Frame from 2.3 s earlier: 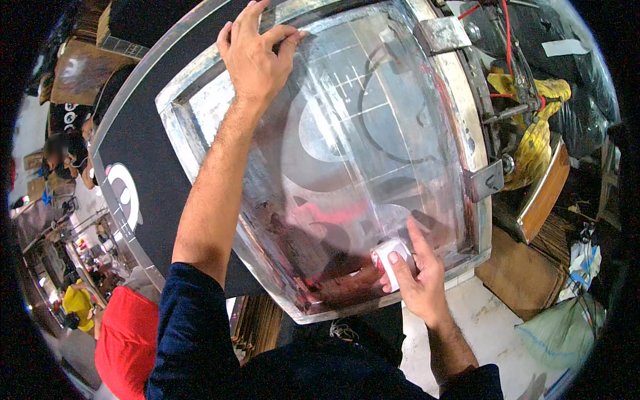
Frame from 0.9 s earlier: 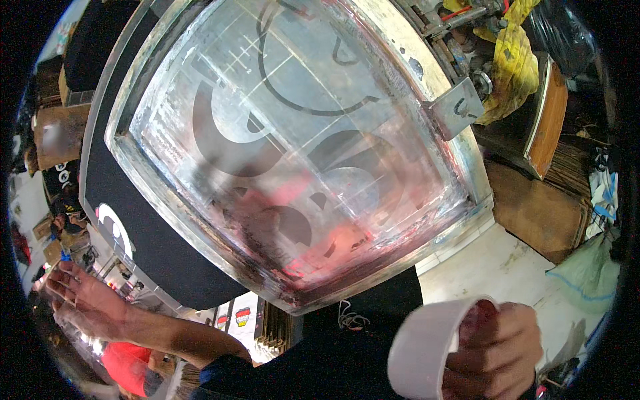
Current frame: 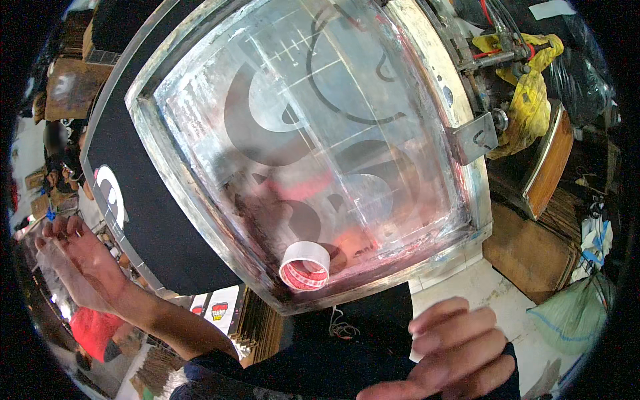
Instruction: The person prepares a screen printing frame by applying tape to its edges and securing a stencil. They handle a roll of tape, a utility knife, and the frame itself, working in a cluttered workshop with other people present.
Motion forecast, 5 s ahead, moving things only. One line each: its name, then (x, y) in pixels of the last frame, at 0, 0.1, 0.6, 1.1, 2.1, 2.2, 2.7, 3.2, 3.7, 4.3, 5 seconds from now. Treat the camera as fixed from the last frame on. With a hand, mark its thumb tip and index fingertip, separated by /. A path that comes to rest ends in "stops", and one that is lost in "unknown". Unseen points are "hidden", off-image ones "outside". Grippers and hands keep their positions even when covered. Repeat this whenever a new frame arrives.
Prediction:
strip of clear tape: (190, 355) (193, 352) (308, 85) (316, 76) (307, 82) stops
left hand: (51, 251)/(45, 234) (52, 230)/(46, 214) (197, 26)/(191, 20) (245, 2)/outside (243, 13)/(236, 7) (242, 13)/(235, 8) (239, 13)/(234, 7) (231, 13)/(231, 6) (226, 13)/(229, 6) (228, 14)/(229, 6) (238, 12)/(233, 7)
right hand: (366, 394)/(420, 381) (374, 396)/(429, 384) (393, 203)/(407, 208) (372, 203)/(397, 202) (361, 207)/(383, 206) (361, 206)/(381, 204) (358, 204)/(377, 200) (354, 203)/(373, 200) (353, 202)/(373, 198) (354, 201)/(371, 200) (357, 202)/(377, 200)

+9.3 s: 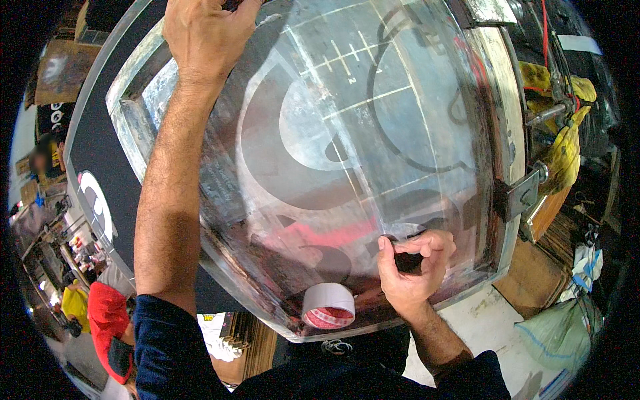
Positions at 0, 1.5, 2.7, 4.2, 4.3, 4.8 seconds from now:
strip of clear tape: (352, 110) (367, 118) (363, 115) (361, 108) (355, 112) (353, 107)
left hand: outside (318, 193)/(356, 59) (331, 245)/(367, 129) (331, 150)/(339, 83) (342, 156)/(343, 83) (355, 281)/(382, 209)
right hand: (382, 241)/(407, 244) (386, 252)/(426, 235) (379, 245)/(419, 232) stops

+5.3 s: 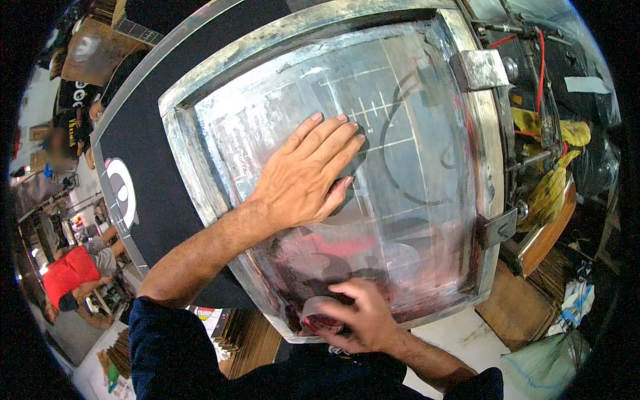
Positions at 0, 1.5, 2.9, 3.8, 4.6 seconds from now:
roll of tape with red-printed core: (322, 315) (438, 303) (485, 270) (428, 265) (381, 271)
left hand: (341, 182)/(358, 135) (359, 76)/(320, 45) (415, 287)/(380, 253) (383, 261)/(380, 211) (384, 309)/(367, 247)
right hand: (330, 324)/(328, 303) (437, 294)/(429, 286) (500, 244)/(489, 230) (451, 247)/(435, 230) (409, 297)/(406, 266)

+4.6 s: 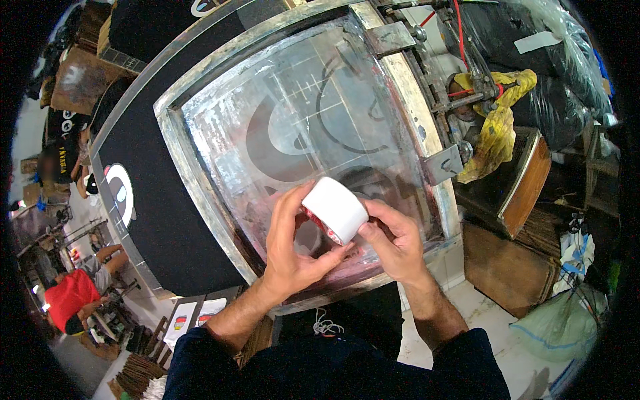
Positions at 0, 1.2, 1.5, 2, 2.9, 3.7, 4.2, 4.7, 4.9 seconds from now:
roll of tape with red-printed core: (334, 210) (322, 204) (338, 180) (408, 259) (439, 306) (321, 244) (298, 239) stops
strip of clear tape: hidden hidden hidden (297, 148) hidden (143, 309) (290, 133) (346, 116) (345, 119)
left hand: (345, 247)/(313, 183) (325, 227)/(325, 185) (313, 135)/(302, 140) (212, 49)/(206, 46) (37, 212)/(39, 181) (43, 216)/(35, 195) (145, 75)/(130, 52) (288, 34)/(281, 28) (286, 39)/(280, 33)
right hand: (360, 226)/(353, 201) (350, 219)/(353, 211) (338, 207)/(369, 149) (396, 259)/(404, 244) (423, 363)/(438, 364) (314, 277)/(311, 249) (416, 236)/(436, 236) (384, 228)/(396, 227) (377, 225)/(394, 226)

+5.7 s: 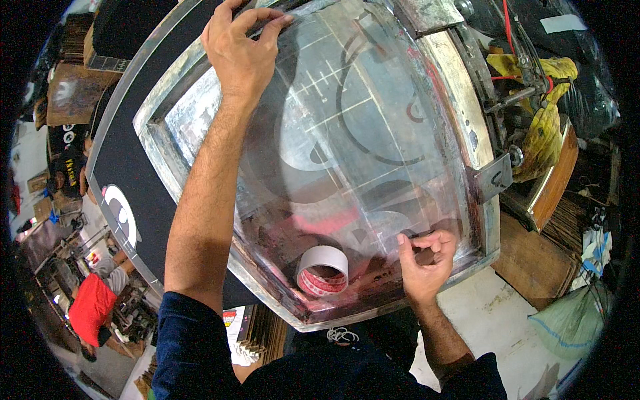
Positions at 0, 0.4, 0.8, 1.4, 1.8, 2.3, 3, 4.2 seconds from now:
roll of tape with red-printed core: (323, 270) (323, 270) (323, 270) (323, 270) (336, 286) (412, 300) (473, 236) (445, 260)
strip of clear tape: (367, 118) (365, 119) (365, 127) stops
left hand: (282, 17)/(274, 11) (281, 19)/(274, 13) (336, 109)/(325, 43) (388, 283)/(401, 229) (358, 225)/(385, 196) (347, 149)/(344, 107) (428, 234)/(393, 181) (429, 272)/(392, 247)
right hand: (399, 240)/(423, 239) (399, 238)/(423, 237) (398, 236)/(423, 232) (413, 243)/(429, 240) (353, 302)/(338, 290) (424, 313)/(415, 306) (466, 265)/(468, 248) (452, 239)/(445, 225)

